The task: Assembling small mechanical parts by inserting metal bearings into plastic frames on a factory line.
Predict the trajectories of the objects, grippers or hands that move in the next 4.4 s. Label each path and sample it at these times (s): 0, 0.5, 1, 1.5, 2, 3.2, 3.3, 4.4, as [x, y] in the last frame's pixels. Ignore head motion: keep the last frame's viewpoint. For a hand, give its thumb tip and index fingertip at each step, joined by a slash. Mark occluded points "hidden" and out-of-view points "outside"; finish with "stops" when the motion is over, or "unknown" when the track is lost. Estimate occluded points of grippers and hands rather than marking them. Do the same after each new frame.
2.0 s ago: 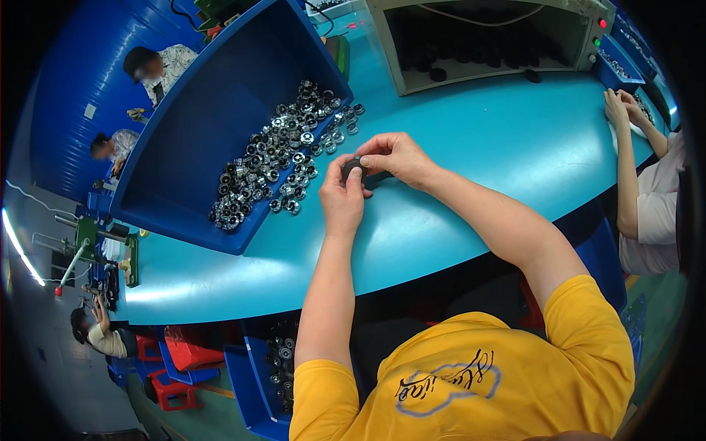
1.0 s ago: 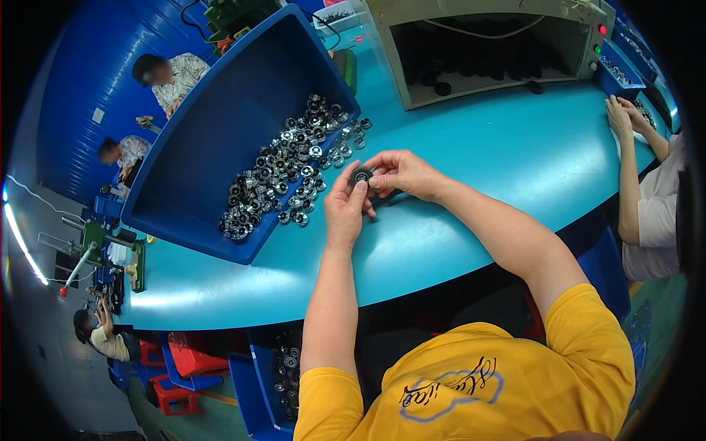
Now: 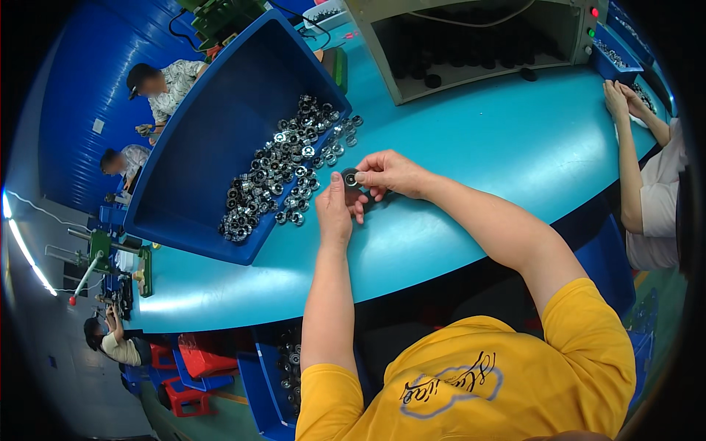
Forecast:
black wheel with metal bearing: [351, 179] [268, 318] hidden hidden hidden hidden hidden hidden
black plastic ring: [432, 80] [432, 80] [399, 119] [367, 157] [358, 167] [366, 167] [364, 169] [333, 168]
left hand: [332, 173]/[359, 183] [261, 316]/[270, 323] [318, 277]/[316, 271] [366, 167]/[367, 164] [352, 170]/[359, 169] [354, 165]/[359, 161] [356, 166]/[362, 162] [313, 167]/[330, 166]
right hand: [354, 178]/[355, 180] [399, 111]/[400, 111] [417, 109]/[421, 108] [368, 161]/[371, 166] [363, 176]/[366, 174] [367, 164]/[371, 175] [367, 164]/[370, 174] [358, 149]/[356, 137]

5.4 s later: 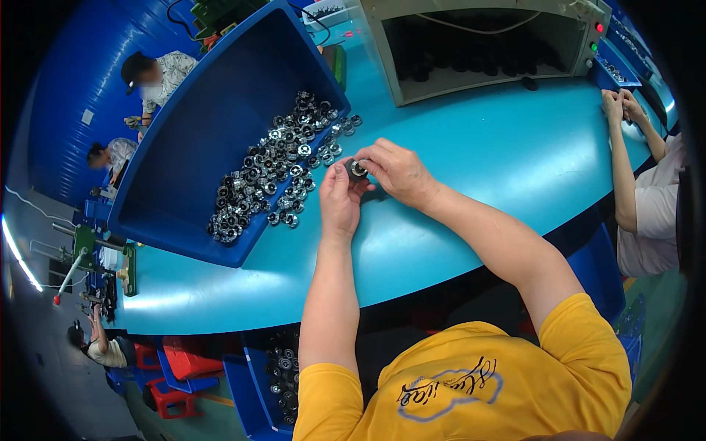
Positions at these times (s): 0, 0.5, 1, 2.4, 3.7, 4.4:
black plastic ring: [354, 170] [357, 170] [353, 171] [369, 169] [363, 171] [365, 173]
left hand: [338, 164]/[354, 159] [360, 169]/[359, 158] [358, 170]/[356, 159] [375, 181]/[362, 154] [372, 179]/[359, 159] [347, 168]/[362, 163]

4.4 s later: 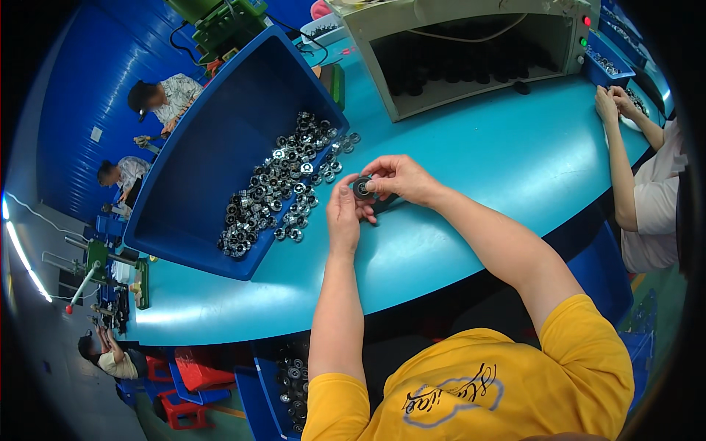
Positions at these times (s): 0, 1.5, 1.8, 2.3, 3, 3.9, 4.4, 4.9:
black plastic ring: hidden hidden [380, 154] [361, 177] [355, 183] [354, 184] [330, 183] [342, 181]
shiny metal bearing: [354, 138] [354, 138] [354, 138] [354, 138] [354, 138] [354, 138] [360, 138] [363, 178]
left hand: [345, 185]/[360, 178] [335, 279]/[332, 268] [375, 180]/[370, 165] [358, 187]/[362, 183] [350, 189]/[356, 189] [343, 184]/[354, 188] [315, 184]/[328, 184] [328, 183]/[339, 181]
right hand: [366, 185]/[362, 179] [426, 80]/[431, 73] [379, 164]/[389, 166] [361, 185]/[366, 188] [360, 194]/[364, 190] [359, 195]/[365, 190] [362, 147]/[356, 137] [360, 185]/[360, 171]

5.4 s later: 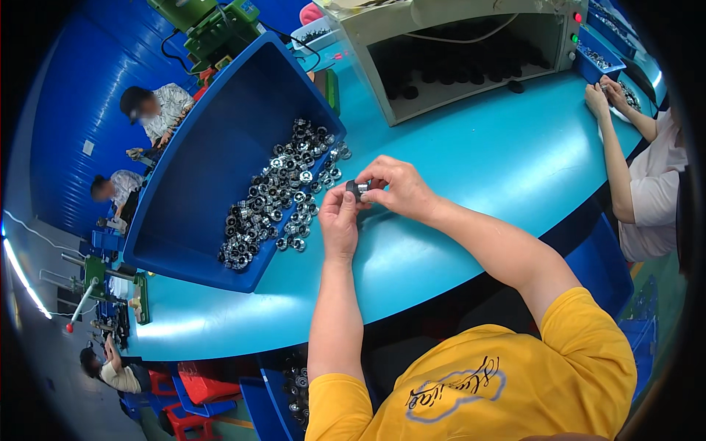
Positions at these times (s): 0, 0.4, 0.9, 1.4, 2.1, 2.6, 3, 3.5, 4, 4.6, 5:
left hand: [347, 193]/[352, 189] [345, 191]/[349, 182] [353, 191]/[350, 179] [352, 191]/[347, 183] [359, 192]/[355, 177] [355, 191]/[354, 178] [369, 199]/[359, 175] [371, 200]/[361, 179] [349, 189]/[362, 186] [370, 196]/[355, 176] [372, 200]/[357, 179]
right hand: [366, 198]/[361, 180] [365, 198]/[364, 184] [362, 202]/[358, 185] [363, 210]/[348, 187] [364, 192]/[358, 183] [362, 191]/[355, 184] [364, 185]/[360, 184] [365, 181]/[361, 181] [364, 191]/[362, 182] [366, 181]/[364, 191] [361, 184]/[365, 193]

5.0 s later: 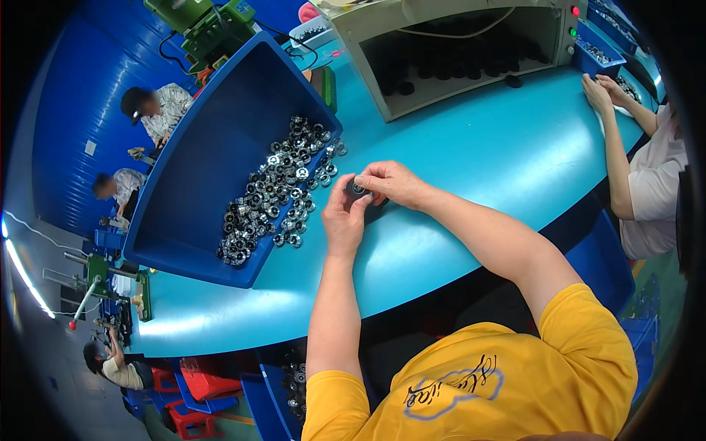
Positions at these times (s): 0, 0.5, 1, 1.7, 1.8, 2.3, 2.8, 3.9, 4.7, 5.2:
black plastic ring: hidden hidden hidden [388, 130] [377, 149] [363, 184] [358, 187] [359, 187] [329, 186] [329, 184]
left hand: [367, 196]/[353, 176] [363, 195]/[348, 175] [286, 310]/[275, 298] [363, 194]/[363, 185] [364, 181]/[365, 172] [359, 191]/[364, 192] [352, 193]/[360, 191] [349, 187]/[358, 184] [320, 185]/[330, 185] [319, 185]/[327, 183]
right hand: [356, 180]/[361, 189] [357, 187]/[357, 187] [392, 116]/[390, 118] [392, 143]/[396, 135] [380, 163]/[384, 156] [364, 196]/[371, 194] [360, 198]/[366, 196] [367, 187]/[366, 183] [354, 166]/[353, 158] [352, 168]/[350, 156]

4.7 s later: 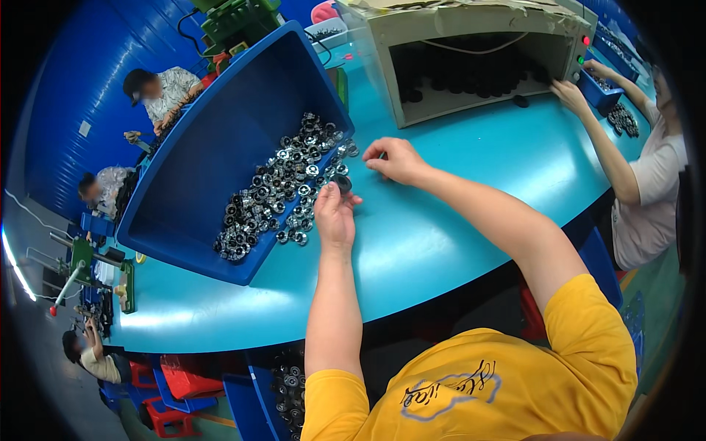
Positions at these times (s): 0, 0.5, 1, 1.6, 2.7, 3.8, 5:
black plastic ring: [342, 185] [342, 183] [365, 184] [360, 187] [369, 186] [379, 185] [378, 188]
shiny metal bearing: hidden [365, 163] [374, 185] [361, 189] [368, 188] hidden [379, 190]
left hand: [333, 184]/[343, 185] [332, 183]/[340, 182] [361, 188]/[364, 186] [362, 187]/[359, 178] [367, 188]/[367, 175] [383, 198]/[375, 173] [382, 201]/[371, 175]
right hand: [367, 168]/[366, 160] [365, 170]/[363, 157] [376, 193]/[380, 180] [373, 201]/[372, 183] [372, 197]/[368, 184] [376, 187]/[374, 182] [376, 191]/[375, 182]

